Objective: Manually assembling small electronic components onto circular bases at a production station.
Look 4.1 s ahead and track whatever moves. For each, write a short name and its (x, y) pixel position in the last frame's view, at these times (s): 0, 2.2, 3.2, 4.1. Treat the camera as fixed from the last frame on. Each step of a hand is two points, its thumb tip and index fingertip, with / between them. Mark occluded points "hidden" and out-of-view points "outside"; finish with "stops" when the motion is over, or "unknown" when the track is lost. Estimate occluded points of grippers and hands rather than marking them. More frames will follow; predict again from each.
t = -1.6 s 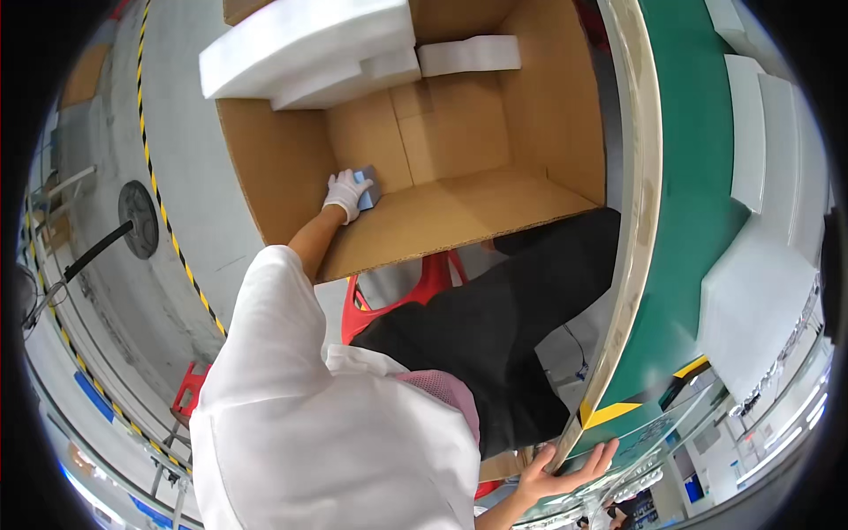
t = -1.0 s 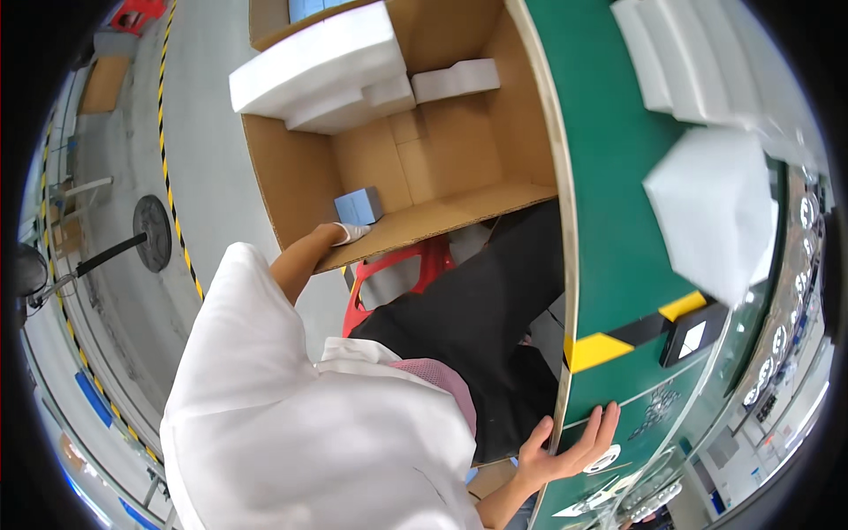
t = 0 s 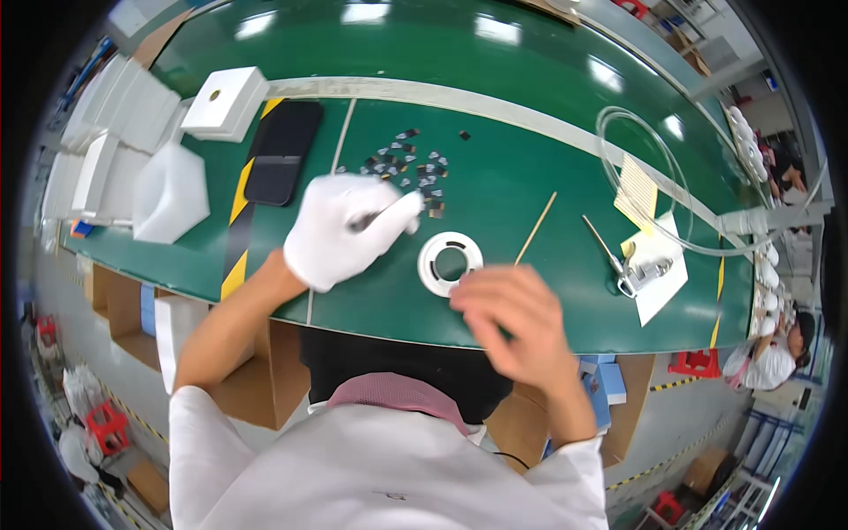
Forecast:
left hand: (411, 203)/(401, 225) (458, 234)/(465, 230) (451, 274)/(465, 263) (455, 272)/(461, 264)
right hand: (474, 307)/(466, 302) (520, 145)/(506, 138) (479, 190)/(463, 181) (485, 186)/(482, 176)

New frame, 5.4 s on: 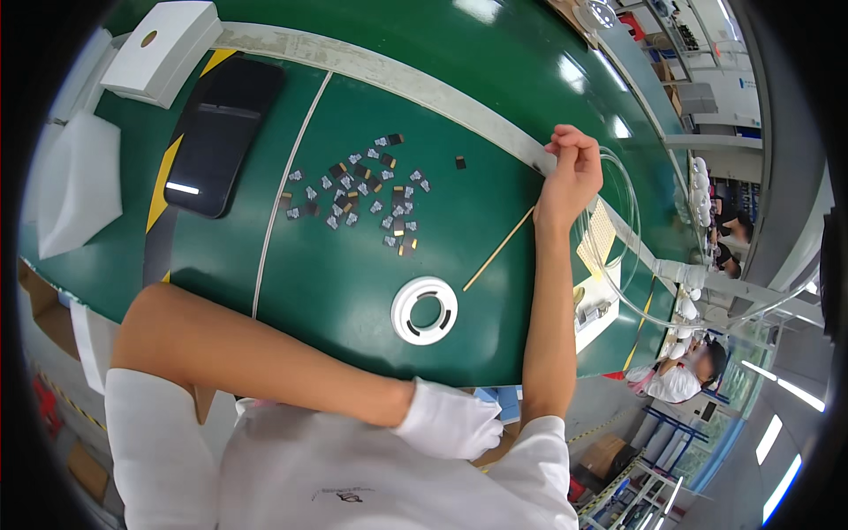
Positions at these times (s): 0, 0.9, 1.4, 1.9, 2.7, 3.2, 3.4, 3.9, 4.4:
thin wooden stick: (501, 246) (501, 246) (501, 246) (526, 207) (506, 192) stops
left hand: (462, 436)/(455, 428) (429, 440)/(456, 421) (432, 434)/(458, 417) (438, 437)/(466, 421) (423, 432)/(449, 416) (431, 424)/(435, 411) (423, 426)/(431, 412) (419, 432)/(438, 414) (421, 430)/(440, 415)
right hand: (562, 138)/(557, 135) (564, 203)/(562, 187) (552, 172)/(554, 164) (588, 157)/(584, 144) (561, 156)/(558, 149) (554, 155)/(554, 150) stops

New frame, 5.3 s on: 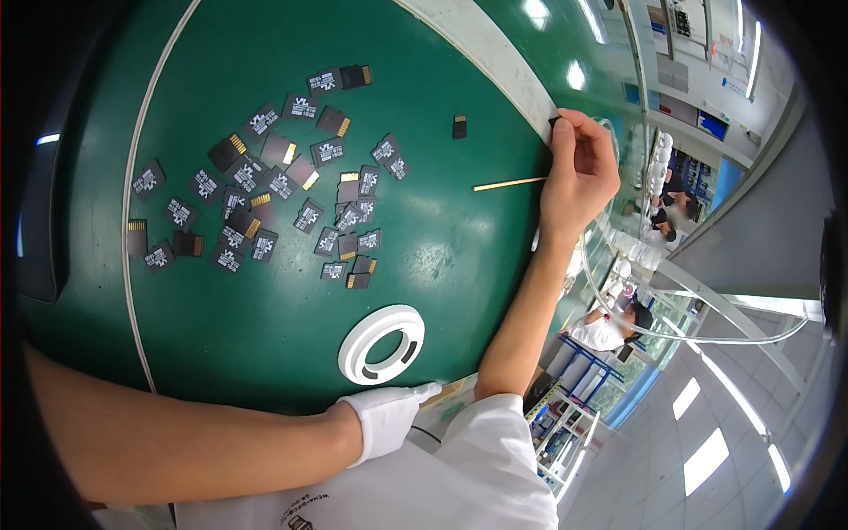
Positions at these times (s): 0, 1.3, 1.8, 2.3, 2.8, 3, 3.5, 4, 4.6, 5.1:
thin wooden stick: (519, 182) (519, 182) (519, 182) (519, 182) (519, 182) (519, 182) (512, 197) stops

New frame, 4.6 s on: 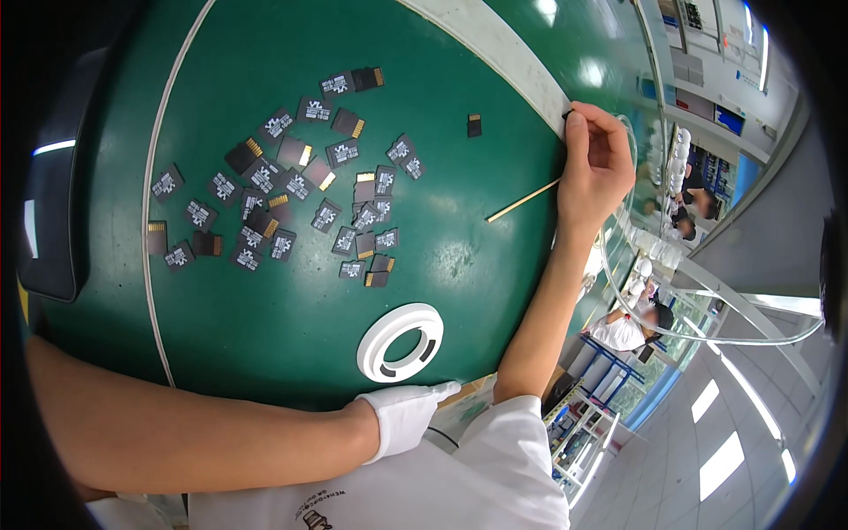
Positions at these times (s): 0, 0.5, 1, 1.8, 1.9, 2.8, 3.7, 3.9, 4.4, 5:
black microSD card: (567, 115) (567, 116) (567, 112) (562, 110) (562, 114) (565, 120) (569, 118) (568, 118) (565, 122) (569, 163)
left hand: (383, 418)/(394, 398) (390, 416)/(396, 397) (392, 414)/(399, 395) (389, 417)/(396, 396) (393, 418)/(400, 396) (393, 417)/(401, 395) (392, 411)/(400, 396) (390, 412)/(394, 399) (391, 413)/(397, 398) (429, 420)/(425, 415)
right hand: (575, 114)/(576, 105) (575, 116)/(576, 107) (574, 110)/(576, 100) (570, 112)/(573, 102) (570, 113)/(571, 102) (573, 118)/(574, 107) (577, 117)/(578, 111) (577, 116)/(578, 110) (572, 118)/(572, 114) (590, 160)/(584, 149)

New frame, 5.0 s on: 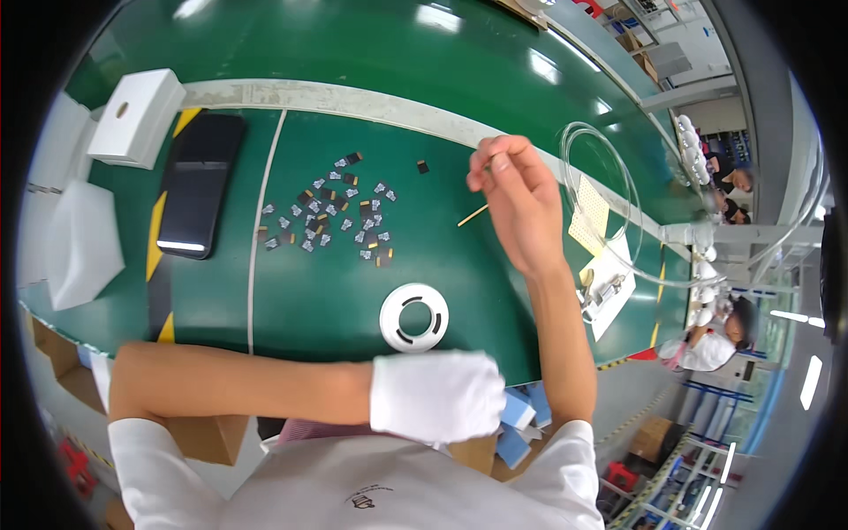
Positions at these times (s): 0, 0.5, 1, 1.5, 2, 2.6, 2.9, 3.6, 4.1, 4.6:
black microSD card: (488, 164) (445, 248) (407, 297) (452, 292) (419, 307) (417, 303) (419, 304) (423, 305) (419, 297) (422, 304)
left hand: (468, 421)/(463, 414) (463, 323)/(436, 315) (435, 343)/(443, 334) (447, 345)/(414, 341) (422, 344)/(415, 338) (419, 341)/(415, 336) (421, 342)/(400, 341) stops
right hand: (499, 155)/(493, 151) (457, 239)/(447, 232) (421, 290)/(408, 283) (456, 288)/(448, 274) (431, 300)/(419, 286) (429, 293)/(416, 278) (431, 293)/(419, 281) (438, 292)/(425, 286) (436, 286)/(425, 275) (440, 290)/(428, 282)

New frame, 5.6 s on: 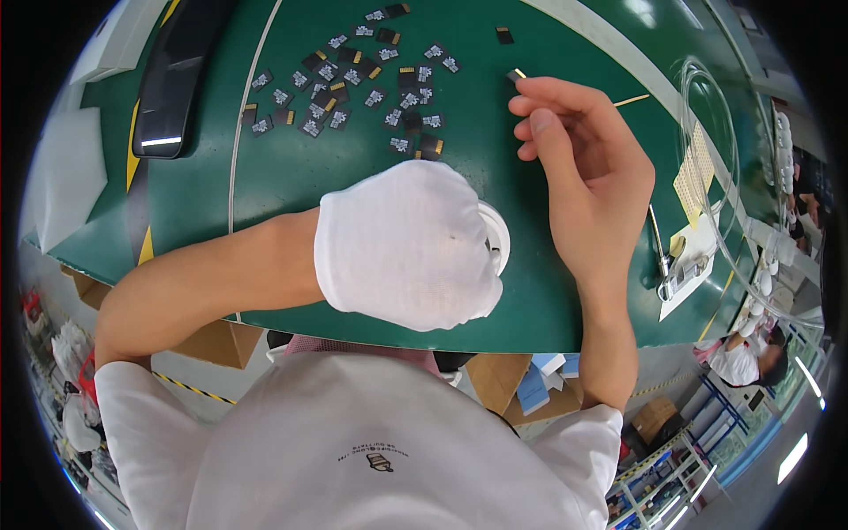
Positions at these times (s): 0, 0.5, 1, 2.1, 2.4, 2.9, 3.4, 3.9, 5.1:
left hand: (441, 283)/(426, 276) (465, 276)/(438, 275) (459, 272)/(450, 269) (456, 279)/(442, 274) (441, 273)/(436, 265) (474, 312)/(437, 294) (450, 358)/(416, 352) (448, 349)/(419, 348) (470, 287)/(488, 280)
right hand: (539, 114)/(527, 90) (481, 242)/(450, 231) (479, 231)/(480, 217) (499, 259)/(536, 166) (543, 184)/(541, 165) (694, 135)/(654, 166) (646, 121)/(623, 143) (577, 129)/(578, 150) (490, 147)/(517, 163)

